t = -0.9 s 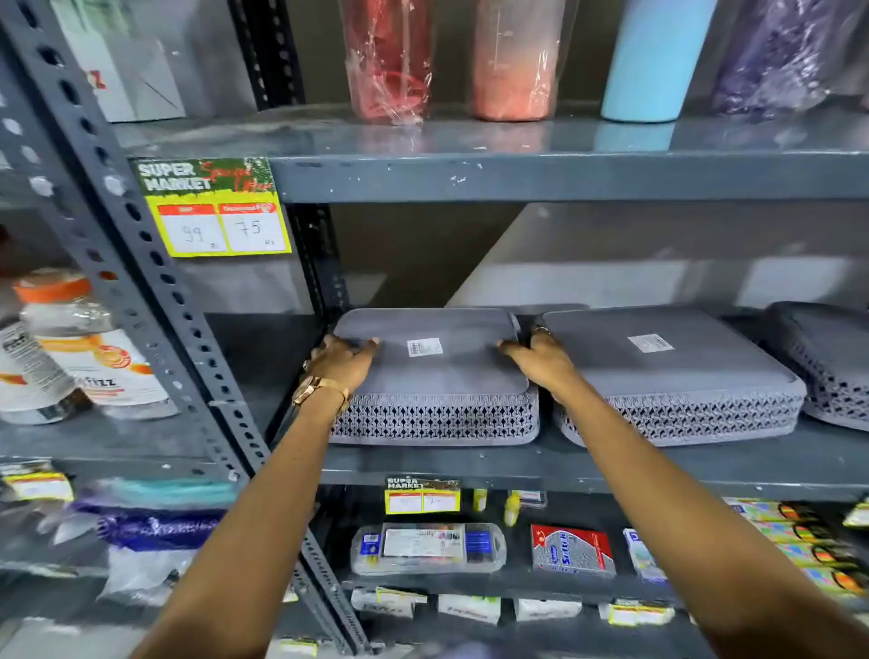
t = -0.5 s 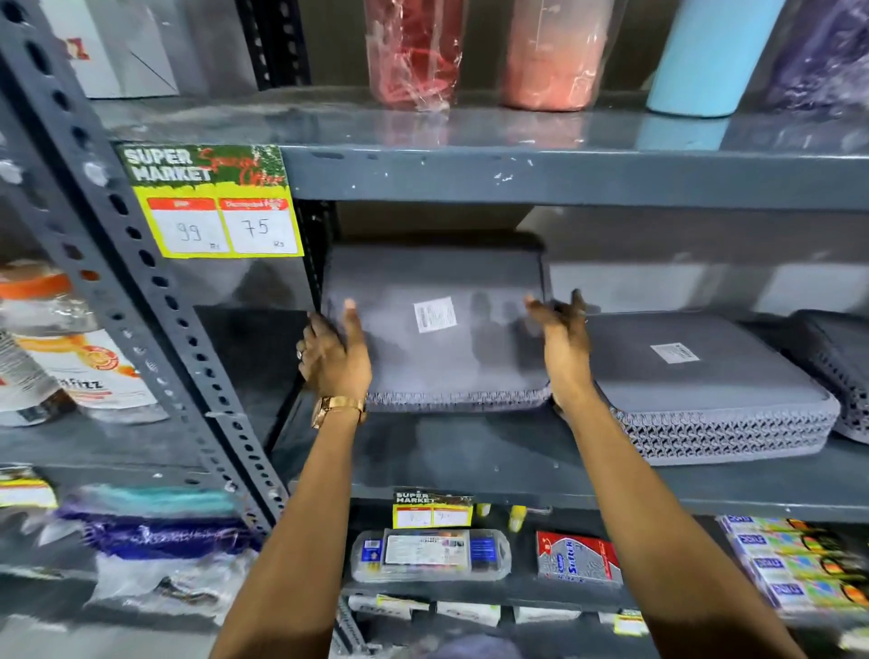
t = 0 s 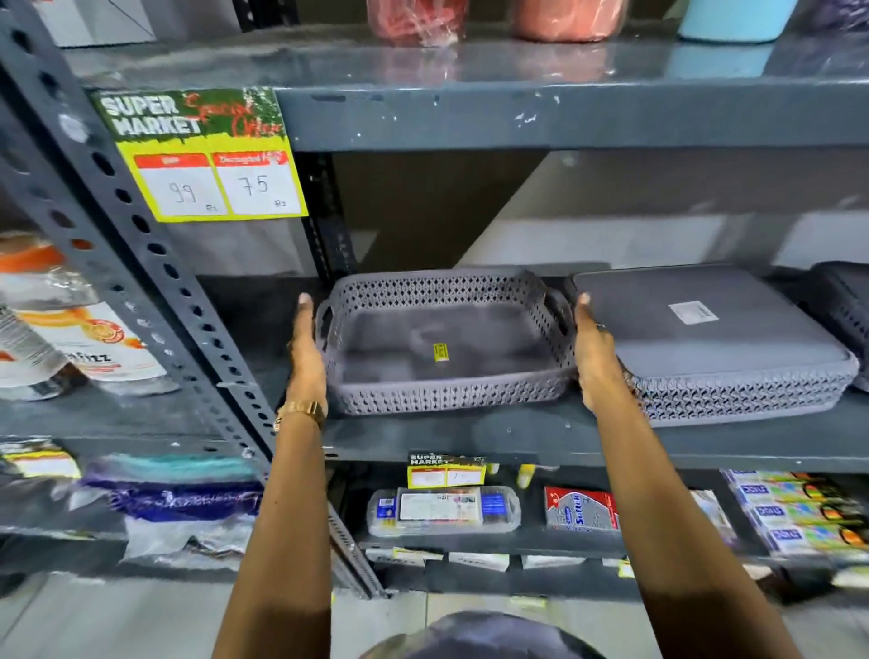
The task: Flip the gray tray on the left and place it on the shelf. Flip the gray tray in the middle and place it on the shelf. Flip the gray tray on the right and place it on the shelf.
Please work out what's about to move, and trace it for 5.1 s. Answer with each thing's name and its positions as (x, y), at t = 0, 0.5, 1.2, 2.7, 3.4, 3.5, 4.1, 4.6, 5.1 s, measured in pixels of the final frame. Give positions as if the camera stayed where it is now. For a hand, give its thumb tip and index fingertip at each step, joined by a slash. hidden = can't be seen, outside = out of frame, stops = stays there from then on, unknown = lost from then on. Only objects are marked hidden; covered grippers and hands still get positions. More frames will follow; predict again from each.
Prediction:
gray perforated plastic tray: (445, 341) (439, 355) (375, 341) stops
gray perforated plastic tray: (713, 340) (713, 340) (713, 340) (696, 357) (670, 360) stops
gray perforated plastic tray: (845, 315) (845, 315) (845, 315) (845, 315) (845, 315) outside outside outside outside
left hand: (307, 291)/(315, 314) (336, 361)/(304, 340) (624, 293)/(611, 291) (624, 372)/(595, 366) outside outside outside outside/(854, 293) outside
right hand: (583, 289)/(578, 318) (557, 346)/(562, 355) (762, 276)/(739, 289) (860, 358)/(834, 376) outside outside outside outside outside

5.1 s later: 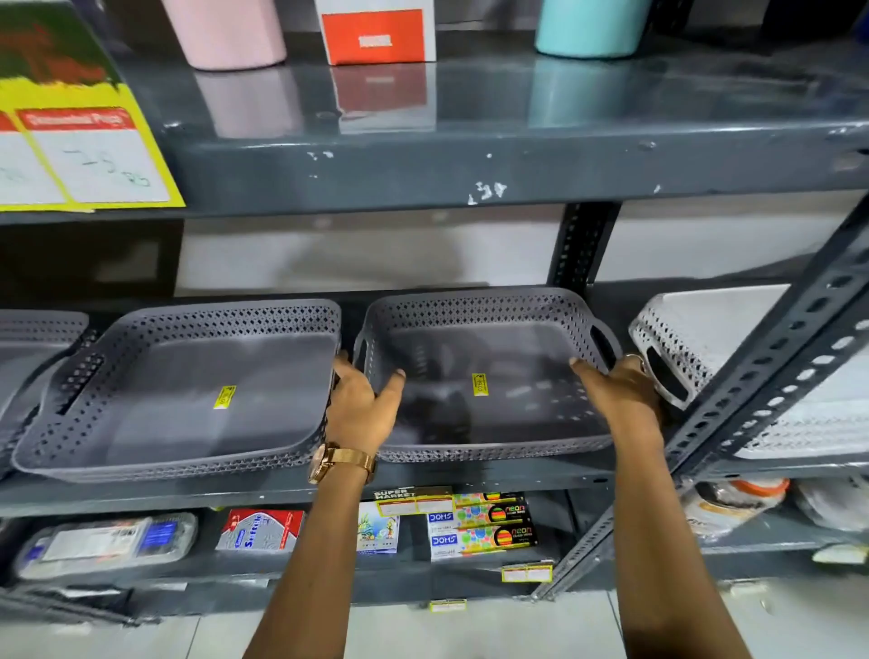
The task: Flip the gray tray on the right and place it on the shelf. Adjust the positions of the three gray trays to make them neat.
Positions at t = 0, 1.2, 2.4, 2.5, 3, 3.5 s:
gray perforated plastic tray: (30, 364) (30, 364) (24, 388) (18, 395) stops
gray perforated plastic tray: (197, 390) (219, 386) (219, 391) stops
gray perforated plastic tray: (486, 375) (429, 387) (431, 398) (430, 403) stops
left hand: (399, 370)/(345, 357) (42, 429)/(23, 416) (33, 433)/(36, 403) (25, 443)/(28, 413) (17, 446)/(21, 413) (22, 441)/(28, 409)
right hand: (574, 357)/(617, 372) (315, 404)/(348, 398) (323, 419)/(348, 399) (320, 426)/(345, 404) (321, 431)/(346, 404) (325, 423)/(348, 401)

